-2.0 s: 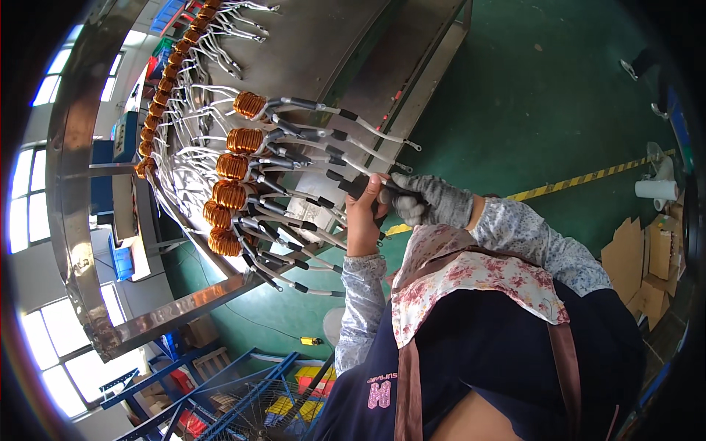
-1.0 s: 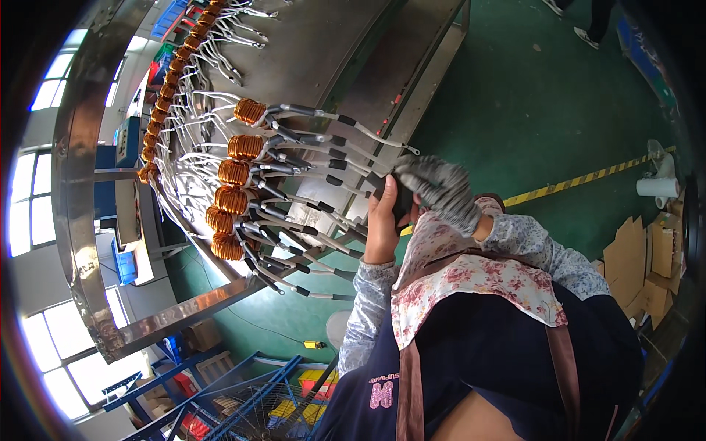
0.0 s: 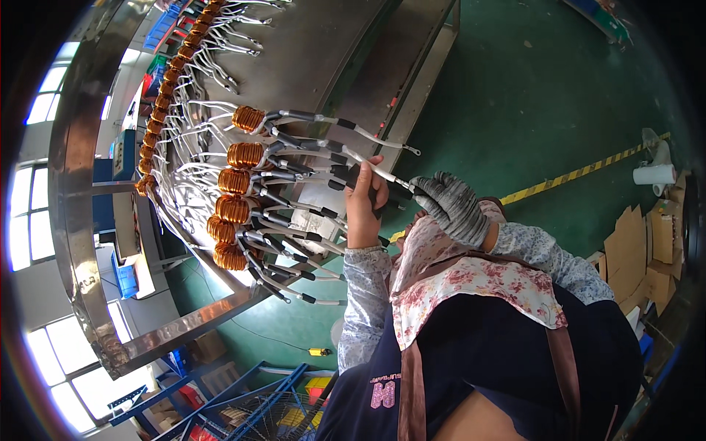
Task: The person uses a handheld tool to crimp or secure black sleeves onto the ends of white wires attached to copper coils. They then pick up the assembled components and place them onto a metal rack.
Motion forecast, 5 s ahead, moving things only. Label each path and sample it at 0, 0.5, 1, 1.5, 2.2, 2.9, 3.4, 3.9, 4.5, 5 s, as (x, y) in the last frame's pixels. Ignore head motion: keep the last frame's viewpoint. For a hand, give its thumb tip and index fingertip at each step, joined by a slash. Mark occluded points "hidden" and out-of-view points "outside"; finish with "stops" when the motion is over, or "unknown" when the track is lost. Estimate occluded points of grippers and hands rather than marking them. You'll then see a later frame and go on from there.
bundle of black sleeves: (359, 182) (354, 185) (356, 186) (355, 197) (372, 159) stops
black sleeve: (418, 191) (401, 192) (396, 188) (392, 172) hidden hidden hidden hidden hidden hidden
black sleeve: hidden hidden hidden hidden hidden (439, 166) (445, 165) (443, 164) (415, 152) (411, 151)
left hand: (367, 163)/(381, 162) (367, 168)/(382, 170) (368, 170)/(386, 173) (363, 183)/(364, 189) (377, 145)/(386, 144) (373, 145)/(386, 149) stops
right hand: (422, 195)/(417, 179) (394, 176)/(392, 194) (396, 172)/(397, 189) (391, 187)/(386, 167) (440, 158)/(433, 165) (435, 160)/(429, 179) (436, 159)/(431, 178) (434, 157)/(430, 179) (409, 144)/(406, 160) (404, 152)/(407, 165)

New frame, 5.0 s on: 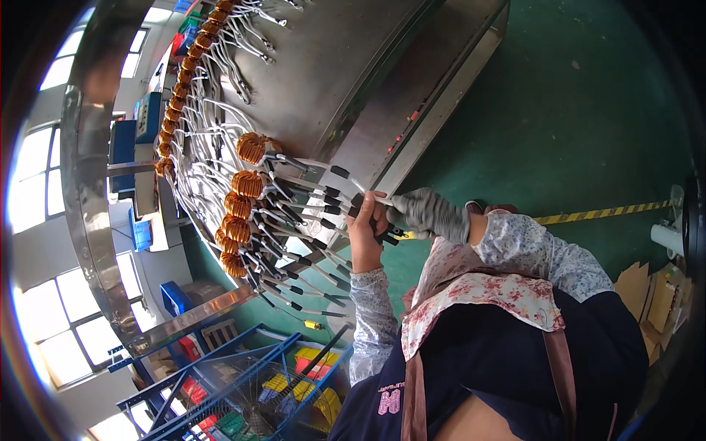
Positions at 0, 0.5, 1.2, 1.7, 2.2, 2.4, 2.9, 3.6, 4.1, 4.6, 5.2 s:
bundle of black sleeves: (363, 209) (362, 212) (366, 197) (365, 199) (473, 156) (500, 146) hidden hidden hidden hidden hidden
pair of copper coils with white wires: (249, 166) (249, 166) (249, 166) (249, 166) (249, 166) (249, 166) (249, 166) (249, 166) (249, 166) (247, 165) (279, 161)
black sleeve: (399, 208) (403, 207) (402, 193) (397, 181) hidden hidden hidden hidden hidden hidden hidden
left hand: (367, 194)/(381, 197) (369, 198)/(382, 199) (375, 184)/(384, 194) (388, 192)/(380, 187) (520, 204)/(517, 194) (511, 155)/(509, 150) (336, 63)/(333, 52) (490, 139)/(488, 136) (321, 123)/(317, 109) (262, 145)/(262, 149) (301, 172)/(295, 169)
right hand: (395, 205)/(395, 216) (391, 197)/(396, 210) (391, 180)/(401, 199) (402, 173)/(400, 173) (526, 175)/(504, 176) (519, 134)/(508, 140) (541, 144)/(534, 147) (526, 99)/(520, 103) (379, 57)/(370, 69) (253, 124)/(250, 135) (240, 128)/(239, 140)

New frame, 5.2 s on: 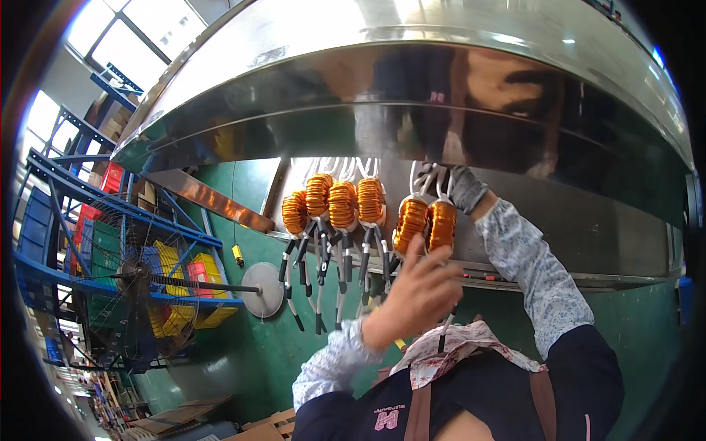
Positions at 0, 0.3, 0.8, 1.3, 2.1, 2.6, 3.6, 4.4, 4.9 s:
pair of copper coils with white wires: (426, 225) (455, 272) (565, 330) (549, 239) (533, 234) (529, 231) (546, 244) stops
pair of copper coils with white wires: (356, 204) (356, 204) (356, 204) (356, 204) (356, 204) (356, 204) (372, 207) (497, 370) (504, 249)
left hand: (453, 294)/(454, 288) (506, 319)/(509, 304) (544, 376)/(536, 360) (544, 212)/(553, 194) (529, 183)/(536, 202) (503, 232)/(499, 212) (417, 312)/(423, 278) (458, 386)/(472, 368) (472, 203)/(493, 195)
right hand: (436, 161)/(422, 161) (522, 199)/(497, 186) (614, 321)/(610, 303) (560, 304)/(556, 287) (529, 311)/(525, 302) (526, 315)/(531, 307) (375, 156)/(370, 161) (584, 382)/(575, 384) (501, 330)/(511, 313)

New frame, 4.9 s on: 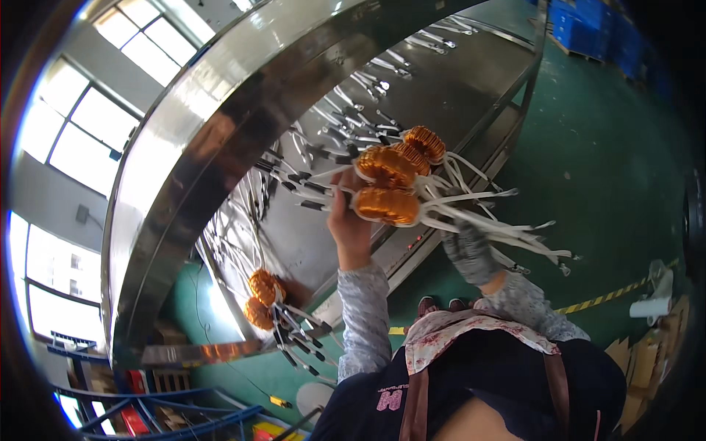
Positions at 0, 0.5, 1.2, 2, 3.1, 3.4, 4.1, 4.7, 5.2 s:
pair of copper coils with white wires: (261, 300) (261, 300) (261, 300) (261, 300) (261, 316) (256, 357) (381, 284) (354, 220) (351, 215)
left hand: (336, 189)/(347, 170) (337, 163)/(358, 162) (350, 190)/(333, 187) (367, 275)/(338, 254) (317, 331)/(314, 322) (377, 312)/(378, 298) (354, 291)/(344, 257) (315, 197)/(328, 195) (304, 191)/(334, 189)
right hand: (463, 230)/(456, 214) (451, 307)/(447, 303) (567, 209)/(576, 206) (487, 193)/(483, 181) (249, 266)/(249, 273) (279, 281)/(277, 292) (477, 255)/(460, 250) (412, 310)/(412, 295) (450, 321)/(449, 318)

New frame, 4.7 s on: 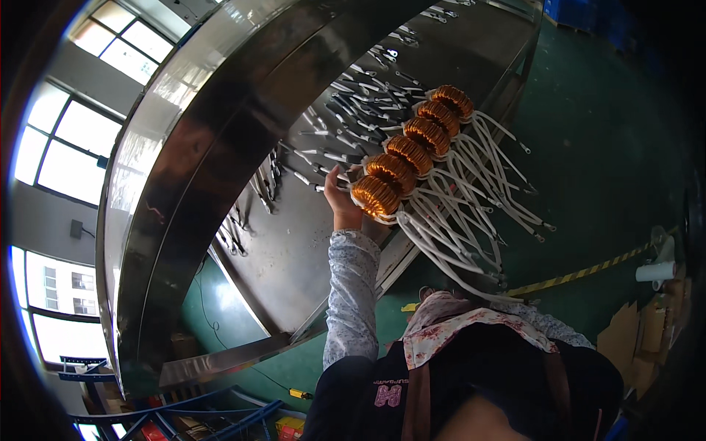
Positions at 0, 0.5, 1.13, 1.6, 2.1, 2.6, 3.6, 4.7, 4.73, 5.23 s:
left hand: (331, 167)/(346, 163) (318, 162)/(350, 158) (391, 276)/(391, 265) (388, 354)/(386, 350) (333, 355)/(334, 350) (263, 315)/(265, 309) (176, 190)/(186, 180) (198, 232)/(202, 238) (201, 236)/(206, 242) (204, 246)/(209, 252)
right hand: (440, 281)/(438, 265) (477, 289)/(475, 286) (474, 290)/(474, 293) (431, 306)/(435, 308) (380, 277)/(369, 287) (397, 291)/(404, 290) (259, 308)/(266, 309) (203, 258)/(207, 252) (201, 253)/(205, 248) (230, 252)/(232, 247)

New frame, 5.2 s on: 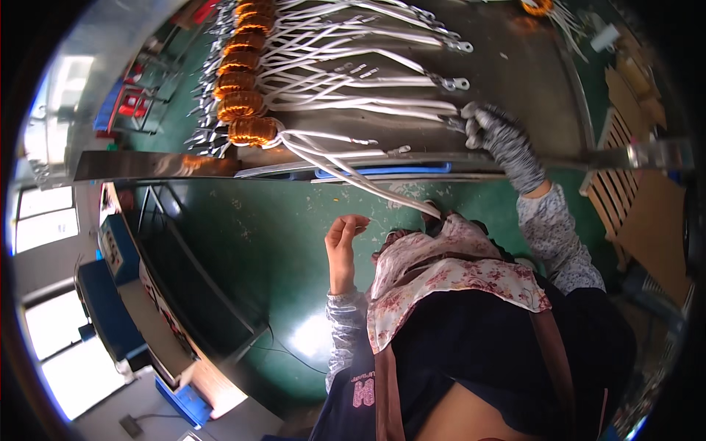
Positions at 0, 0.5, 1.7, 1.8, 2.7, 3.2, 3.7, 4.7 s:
single copper coil with white wires: (253, 132) (253, 132) (252, 131) (254, 132) (263, 125) (270, 125) (285, 137) hidden
left hand: (351, 218)/(363, 222) (339, 243)/(347, 248) (284, 191)/(294, 185) (267, 185)/(275, 169) (227, 156)/(239, 137) (227, 138)/(234, 119) (220, 139)/(241, 117) outside
right hand: (480, 113)/(466, 113) (543, 213)/(533, 195) (418, 201)/(412, 183) (433, 179)/(422, 166) (385, 141)/(393, 90) (321, 126)/(304, 100) (338, 125)/(335, 102) (537, 28)/(538, 21)

